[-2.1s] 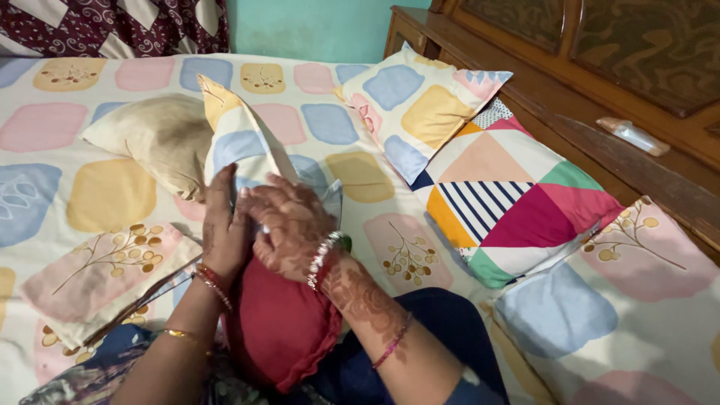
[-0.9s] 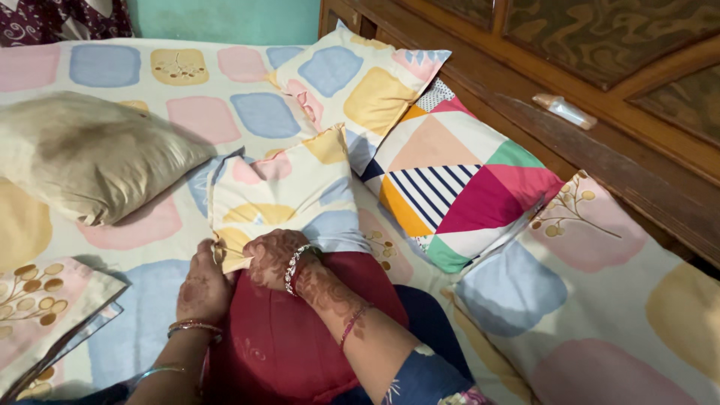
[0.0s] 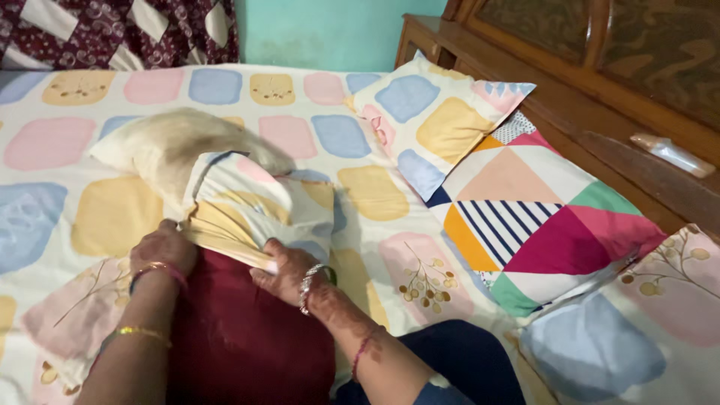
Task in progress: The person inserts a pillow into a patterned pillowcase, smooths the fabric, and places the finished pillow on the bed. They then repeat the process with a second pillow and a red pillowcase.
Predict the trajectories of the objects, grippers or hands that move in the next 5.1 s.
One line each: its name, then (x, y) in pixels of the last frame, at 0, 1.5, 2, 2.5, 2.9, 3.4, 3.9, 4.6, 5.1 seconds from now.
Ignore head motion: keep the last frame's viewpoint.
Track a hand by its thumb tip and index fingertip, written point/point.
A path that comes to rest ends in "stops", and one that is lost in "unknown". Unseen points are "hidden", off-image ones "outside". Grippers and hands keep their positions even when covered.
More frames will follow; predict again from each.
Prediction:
dark red pillow: (250, 321) (327, 327) (333, 328) (324, 330) (347, 329) (373, 320) (398, 327) (380, 358) (370, 381)
pastel patterned pillowcase: (259, 211) (342, 186) (345, 181) (338, 183) (357, 190) (393, 201) (392, 232) (375, 230) (392, 264)
left hand: (178, 236)/(175, 232) (335, 208)/(330, 199) (305, 200)/(320, 187) (324, 215)/(322, 199) (370, 240)/(377, 220) (381, 223)/(381, 197) (364, 262)/(367, 250) (389, 297)/(384, 260) (353, 292)/(360, 292)
right hand: (260, 269)/(271, 255) (337, 269)/(344, 263) (335, 261)/(336, 222) (321, 276)/(330, 249) (337, 260)/(335, 246) (388, 197)/(364, 185) (391, 214)/(386, 214) (391, 278)/(390, 275) (389, 285)/(394, 263)

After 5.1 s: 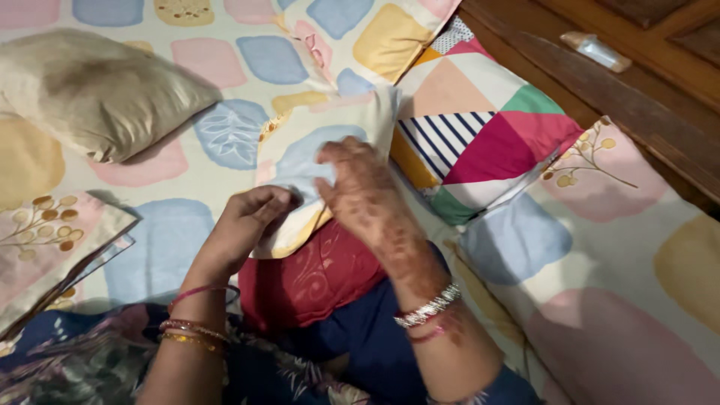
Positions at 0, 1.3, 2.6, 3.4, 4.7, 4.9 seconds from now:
dark red pillow: (313, 276) (240, 209) (288, 197) (192, 231) (270, 210) (284, 211)
pastel patterned pillowcase: (321, 163) (247, 69) (209, 119) (203, 125) (220, 129) (228, 131)
left hand: (286, 200)/(294, 200) (165, 136)/(158, 143) (154, 199)/(167, 191) (282, 214)/(292, 206) (214, 173)/(241, 166) (245, 175)/(262, 171)
right hand: (318, 182)/(320, 159) (251, 168)/(244, 164) (220, 194)/(204, 196) (306, 166)/(297, 155) (320, 151)/(301, 146) (335, 148)/(316, 141)

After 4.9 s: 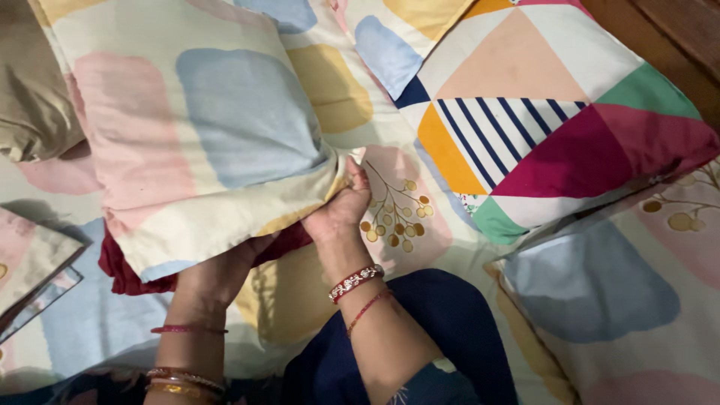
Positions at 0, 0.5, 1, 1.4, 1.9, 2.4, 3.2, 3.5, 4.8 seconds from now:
dark red pillow: (276, 243) (153, 279) (191, 264) (193, 275) (270, 242) (263, 252) (243, 242) (246, 251) (292, 227)
pastel patterned pillowcase: (197, 129) (180, 121) (173, 123) (177, 132) (180, 131) (176, 130) (168, 116) (166, 125) (184, 119)
left hand: (219, 198)/(248, 186) (270, 225)/(286, 207) (277, 218)/(302, 217) (310, 226)/(307, 226) (264, 172)/(253, 144) (259, 160)/(261, 157) (218, 94)/(213, 86) (227, 113)/(221, 101) (150, 160)/(155, 153)
right hand: (352, 155)/(327, 139) (335, 153)/(314, 145) (327, 149)/(301, 140) (328, 143)/(304, 140) (321, 152)/(302, 149) (318, 153)/(301, 151) (319, 157)/(305, 155) (322, 159)/(308, 149) (172, 235)/(202, 230)

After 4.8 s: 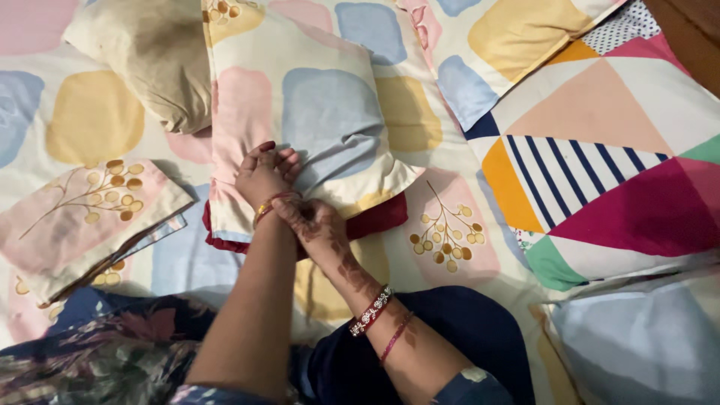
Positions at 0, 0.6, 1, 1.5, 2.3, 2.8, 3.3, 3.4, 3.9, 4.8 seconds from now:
dark red pillow: (366, 222) (344, 218) (259, 243) (286, 237) (250, 230) (198, 227) (261, 238) (256, 236) (255, 233) (285, 212)
pastel patterned pillowcase: (298, 124) (297, 118) (298, 127) (290, 123) (284, 126) (282, 130) (280, 126) (287, 130) (288, 132) (290, 125)
left hand: (268, 151)/(272, 147) (351, 191)/(346, 179) (377, 206)/(372, 202) (374, 235)/(382, 244) (306, 173)/(339, 160) (252, 204)/(266, 211) (252, 198)/(201, 205) (259, 204)/(205, 202) (215, 188)/(193, 206) (224, 179)/(222, 168)
right hand: (279, 206)/(294, 211) (357, 216)/(345, 215) (399, 179)/(383, 167) (403, 173)/(398, 161) (398, 170)/(370, 168) (385, 187)/(362, 184) (311, 248)/(302, 242) (286, 249)/(282, 247) (255, 227)/(249, 234) (297, 194)/(276, 195)

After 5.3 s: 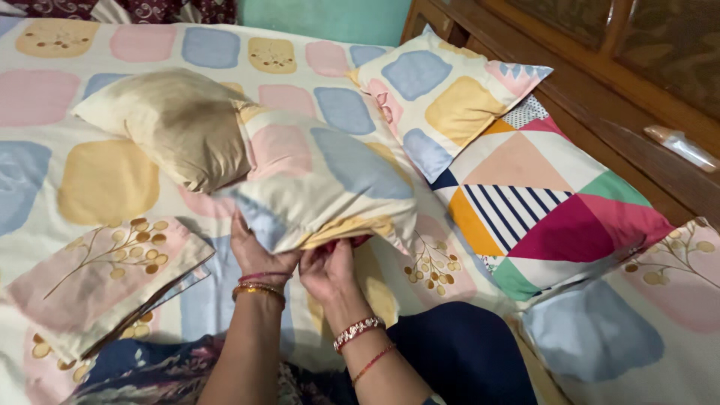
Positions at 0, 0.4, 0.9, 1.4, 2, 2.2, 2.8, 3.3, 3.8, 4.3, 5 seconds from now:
pastel patterned pillowcase: (315, 180) (315, 184) (321, 167) (327, 194) (327, 205) (311, 206) (310, 207) (314, 206) (301, 207) (310, 210) (349, 211)
left hand: (239, 212)/(261, 196) (234, 225)/(258, 215) (287, 223)/(291, 229) (247, 223)/(259, 216) (251, 220)/(254, 220) (268, 212)/(258, 205) (371, 254)/(379, 227) (373, 241)/(370, 213) (303, 215)/(282, 198) (280, 218)/(227, 224) (348, 268)/(337, 255)
right hand: (336, 224)/(330, 232) (328, 242)/(310, 248) (342, 205)/(337, 201) (384, 244)/(369, 229) (405, 230)/(389, 228) (433, 230)/(414, 231) (405, 225)/(379, 230) (401, 219)/(376, 218) (379, 229)/(368, 231) (409, 224)/(413, 223) (405, 184)/(412, 164)

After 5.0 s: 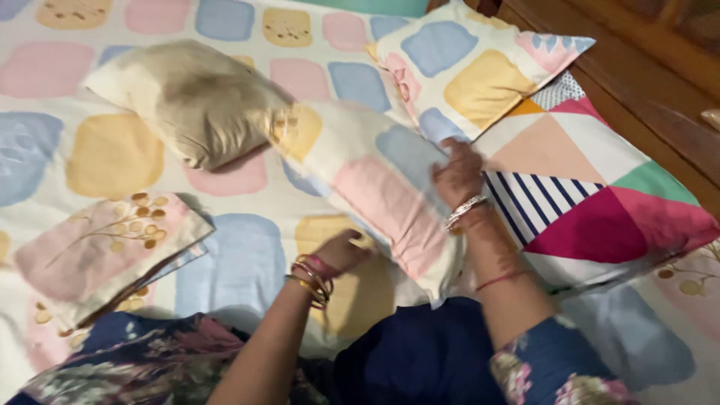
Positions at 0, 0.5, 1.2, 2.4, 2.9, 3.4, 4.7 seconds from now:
pastel patterned pillowcase: (371, 191) (377, 180) (385, 177) (327, 171) (321, 170) (328, 165) (328, 188)
left hand: (367, 251)/(357, 237) (344, 219)/(343, 238) (337, 167)/(332, 196) (308, 218)/(314, 230) (297, 226)/(299, 237) (271, 205)/(275, 218) (315, 188)/(288, 148)
right hand: (434, 165)/(442, 142) (363, 264)/(376, 215) (376, 233)/(394, 217) (388, 264)/(387, 266) (403, 282)/(413, 277) (341, 261)/(346, 216) (363, 219)/(369, 193)

